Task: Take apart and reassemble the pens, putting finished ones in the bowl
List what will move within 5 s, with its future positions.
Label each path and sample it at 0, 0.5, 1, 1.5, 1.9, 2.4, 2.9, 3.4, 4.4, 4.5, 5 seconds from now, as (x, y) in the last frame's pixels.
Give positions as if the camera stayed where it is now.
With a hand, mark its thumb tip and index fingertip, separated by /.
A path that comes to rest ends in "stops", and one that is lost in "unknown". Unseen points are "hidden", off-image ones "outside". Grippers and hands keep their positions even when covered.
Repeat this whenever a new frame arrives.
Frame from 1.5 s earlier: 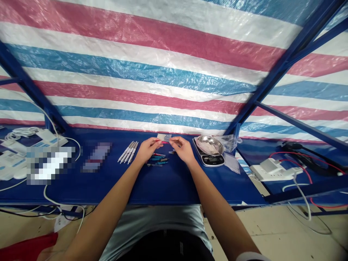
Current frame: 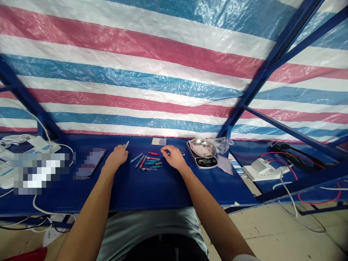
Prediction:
bunch of white pens: (126, 146) (171, 141) (204, 143) (203, 146) stops
red pen barrel: (154, 154) (154, 154) (154, 154) (154, 154) (154, 154) (150, 149) (146, 145) (143, 144) (153, 149) stops
thin pen refill: hidden hidden hidden hidden hidden hidden (166, 147) (164, 147) (159, 141) stops
left hand: (127, 151)/(125, 149) (176, 138)/(175, 135) (158, 142)/(159, 137) (141, 148)/(141, 145) (152, 153)/(154, 151) (151, 150)/(151, 147) (146, 146)/(144, 143) (144, 145)/(140, 141) (154, 152)/(155, 145) stops
right hand: (163, 151)/(161, 152) (166, 151)/(167, 147) (204, 152)/(204, 152) (208, 148)/(212, 147) (173, 147)/(168, 146) (171, 146)/(167, 145) (165, 142)/(165, 141) (165, 138)/(168, 138) (164, 135)/(165, 132) (166, 134)/(166, 131) (162, 138)/(162, 136)

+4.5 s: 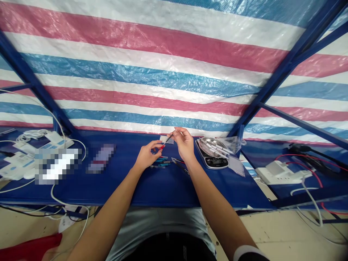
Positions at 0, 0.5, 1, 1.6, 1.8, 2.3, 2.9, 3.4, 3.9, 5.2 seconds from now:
red pen barrel: (161, 147) (161, 146) (155, 147) (150, 146) (151, 146) (152, 146) (152, 146) (158, 151) (163, 150) (161, 152)
red and clear pen top: hidden hidden (160, 157) (172, 142) (175, 138) (174, 141) (172, 148) (174, 144) (173, 145) (170, 145)
thin pen refill: (169, 138) (167, 140) (154, 138) (156, 142) (156, 144) (157, 144) (157, 144) (163, 151) hidden hidden
left hand: (162, 150)/(163, 143) (162, 151)/(163, 144) (155, 142)/(155, 138) (156, 145)/(157, 142) (157, 146)/(158, 143) (157, 146)/(158, 144) (157, 146)/(159, 144) (159, 152)/(163, 150) (163, 149)/(167, 150) (159, 154)/(162, 154)
right hand: (175, 132)/(175, 130) (171, 137)/(171, 134) (164, 156)/(161, 155) (169, 144)/(170, 144) (172, 139)/(173, 138) (172, 142)/(173, 142) (172, 151)/(171, 151) (170, 149)/(171, 143) (169, 149)/(173, 145) (170, 146)/(171, 138)

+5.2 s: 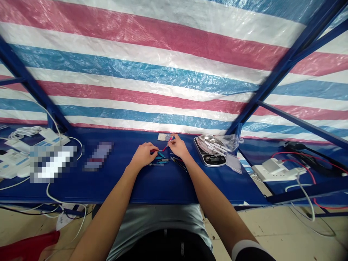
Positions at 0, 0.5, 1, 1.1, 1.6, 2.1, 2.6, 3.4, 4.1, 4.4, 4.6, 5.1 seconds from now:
red pen barrel: (160, 150) (160, 150) (160, 150) (160, 148) (157, 145) (157, 143) (158, 142) (160, 141) (158, 138) stops
left hand: (157, 152)/(160, 151) (158, 151)/(160, 151) (157, 151)/(160, 151) (157, 150)/(161, 149) (156, 145)/(158, 145) (156, 143)/(158, 142) (155, 143)/(157, 142) (156, 142)/(153, 138) (150, 137)/(149, 133) (148, 136)/(147, 131) (147, 135)/(147, 132) (147, 137)/(143, 130)
right hand: (169, 143)/(169, 136) (169, 143)/(169, 139) (169, 142)/(170, 144) (168, 142)/(169, 143) (171, 139)/(172, 141) (170, 139)/(171, 141) (173, 137)/(174, 140) (167, 141)/(166, 140) (164, 139)/(165, 150) stops

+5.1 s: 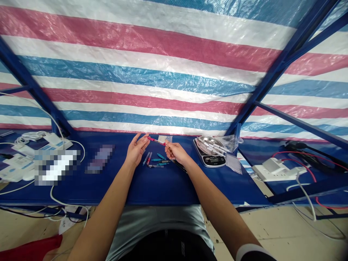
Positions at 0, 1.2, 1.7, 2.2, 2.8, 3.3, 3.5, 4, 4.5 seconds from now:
red and clear pen top: (163, 144) (160, 151) stops
teal pen barrel: hidden (159, 155) (159, 155) (160, 156) (162, 150) (152, 139) (150, 141) (152, 145) (154, 147)
thin dark pen refill: hidden (188, 146) (181, 146) (173, 145) (169, 139) (166, 140) (164, 139) (164, 140) (162, 144)
left hand: (147, 139)/(142, 133) (155, 154)/(150, 156) (156, 153)/(152, 154) (157, 157)/(156, 154) (159, 151)/(159, 150) (146, 138)/(147, 137) (147, 139)/(147, 136) (157, 146)/(157, 144) (158, 148)/(158, 146)
right hand: (166, 139)/(166, 151) (160, 157)/(162, 156) (186, 147)/(182, 144) (176, 148)/(173, 145) (169, 142)/(169, 137) (172, 138)/(173, 136) (173, 137)/(175, 136) (171, 137)/(172, 136) (167, 141)/(167, 140)

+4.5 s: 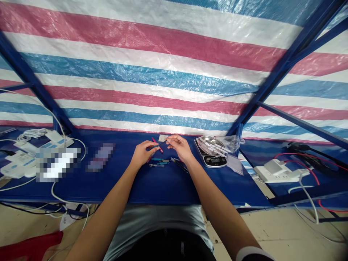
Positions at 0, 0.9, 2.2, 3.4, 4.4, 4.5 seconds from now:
teal pen barrel: (156, 146) (137, 142) (152, 145) (178, 152) (166, 148) (166, 148)
thin dark pen refill: (164, 143) (138, 134) (159, 142) hidden hidden hidden
blue and clear pen top: hidden (152, 165) (169, 138) hidden (172, 148) (172, 148)
left hand: (159, 148)/(159, 145) (137, 135)/(139, 134) (156, 146)/(156, 144) (178, 157)/(179, 158) (169, 150)/(169, 151) (169, 150)/(169, 151)
right hand: (168, 141)/(169, 139) (152, 164)/(153, 162) (169, 141)/(171, 137) (187, 149)/(182, 147) (173, 149)/(171, 148) (174, 149)/(171, 148)

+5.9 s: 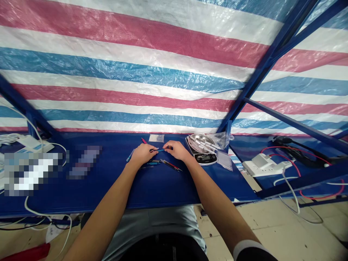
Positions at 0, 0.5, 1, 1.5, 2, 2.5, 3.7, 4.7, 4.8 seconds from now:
teal pen barrel: (154, 150) (155, 149) (153, 146) (153, 144) (157, 149) (158, 151) (158, 144) (149, 141) (149, 141)
blue and clear pen top: (163, 149) (163, 150) (163, 146) (162, 146) (175, 140) (165, 142) (166, 144) (160, 143) (161, 143)
left hand: (157, 152)/(156, 151) (156, 151)/(156, 152) (160, 146)/(159, 147) (160, 143)/(160, 143) (166, 151)/(163, 152) (167, 153)/(163, 155) (160, 147)/(164, 147) (153, 142)/(151, 138) (154, 142)/(152, 138)
right hand: (166, 150)/(164, 149) (166, 150)/(165, 150) (164, 147)/(163, 146) (162, 144)/(162, 143) (175, 134)/(175, 134) (166, 136)/(166, 133) (168, 136)/(170, 140) (160, 144)/(160, 143) (161, 143)/(160, 144)

